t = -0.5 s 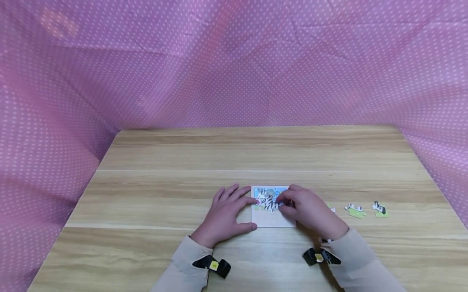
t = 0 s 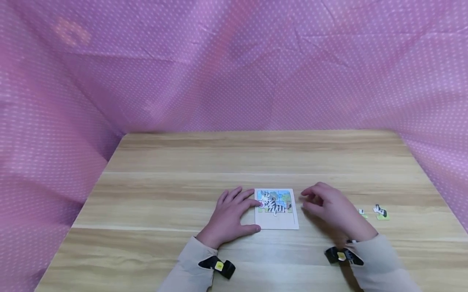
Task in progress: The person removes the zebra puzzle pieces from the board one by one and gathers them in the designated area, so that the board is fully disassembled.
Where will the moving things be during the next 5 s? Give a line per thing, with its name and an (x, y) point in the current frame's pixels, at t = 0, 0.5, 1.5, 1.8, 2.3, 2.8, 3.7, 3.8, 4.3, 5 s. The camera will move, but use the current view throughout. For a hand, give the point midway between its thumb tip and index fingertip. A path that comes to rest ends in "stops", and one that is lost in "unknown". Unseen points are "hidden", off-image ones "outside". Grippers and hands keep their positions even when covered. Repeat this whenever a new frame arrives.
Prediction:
green corner puzzle piece with zebra front hoof: (334, 214) (334, 214) (302, 217) (284, 217) (268, 218) stops
right hand: (299, 200) (327, 208) (302, 219) (283, 220) (267, 218) (264, 218) (265, 218) (265, 217) (284, 219) (330, 221)

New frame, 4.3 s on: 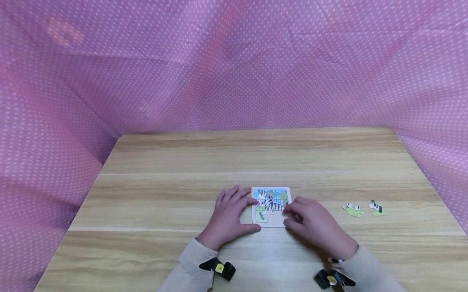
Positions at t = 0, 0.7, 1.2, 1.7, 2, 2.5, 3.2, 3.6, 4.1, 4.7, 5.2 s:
green edge puzzle piece with zebra belly: (353, 210) (353, 210) (353, 210) (352, 212) (351, 212) (324, 214) (286, 216) (273, 217) (271, 216) stops
right hand: (280, 218) (326, 219) (346, 215) (352, 214) (350, 216) (324, 216) (286, 218) (275, 219) (270, 216) (263, 220) (265, 218)

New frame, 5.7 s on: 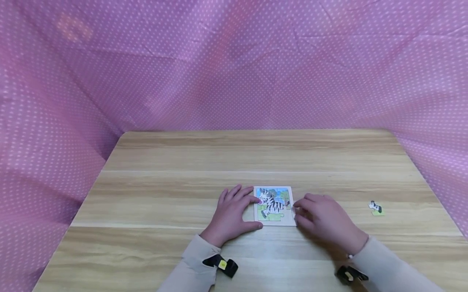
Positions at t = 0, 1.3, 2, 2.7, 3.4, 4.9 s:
green corner puzzle piece with zebra hind leg: hidden (377, 208) (376, 209) (356, 210) (322, 212) (288, 215)
right hand: (291, 212) (371, 213) (372, 212) (353, 214) (320, 215) (286, 218)

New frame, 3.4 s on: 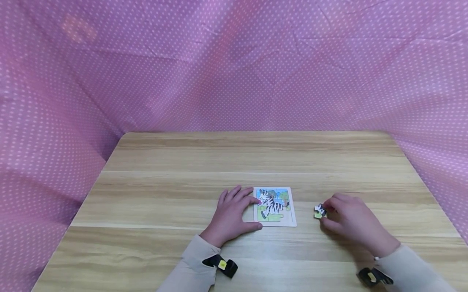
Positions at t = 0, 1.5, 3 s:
green corner puzzle piece with zebra hind leg: (320, 212) (286, 214) (285, 214)
right hand: (319, 214) (284, 217) (280, 214)

